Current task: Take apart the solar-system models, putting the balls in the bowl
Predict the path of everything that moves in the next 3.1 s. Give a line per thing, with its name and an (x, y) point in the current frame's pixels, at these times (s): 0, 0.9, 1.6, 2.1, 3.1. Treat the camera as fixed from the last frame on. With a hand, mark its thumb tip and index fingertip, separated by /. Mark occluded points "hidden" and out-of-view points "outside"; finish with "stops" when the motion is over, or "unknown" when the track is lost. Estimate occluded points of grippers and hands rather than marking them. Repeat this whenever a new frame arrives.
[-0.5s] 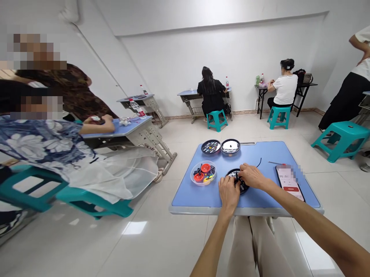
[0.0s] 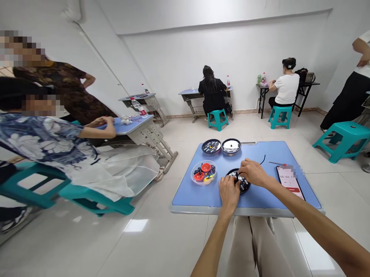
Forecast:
long curved black rod: (263, 161) (254, 152) (256, 154) (228, 152) hidden
short black rod: hidden (229, 174) (236, 183) (201, 192) (199, 167)
left hand: (237, 180)/(238, 182) (228, 177)/(231, 173) (240, 195)/(245, 193) (196, 205)/(202, 205) (197, 170)/(197, 173)
right hand: (241, 172)/(242, 177) (240, 177)/(235, 180) (251, 167)/(253, 179) (230, 158)/(230, 165) (212, 163)/(217, 164)

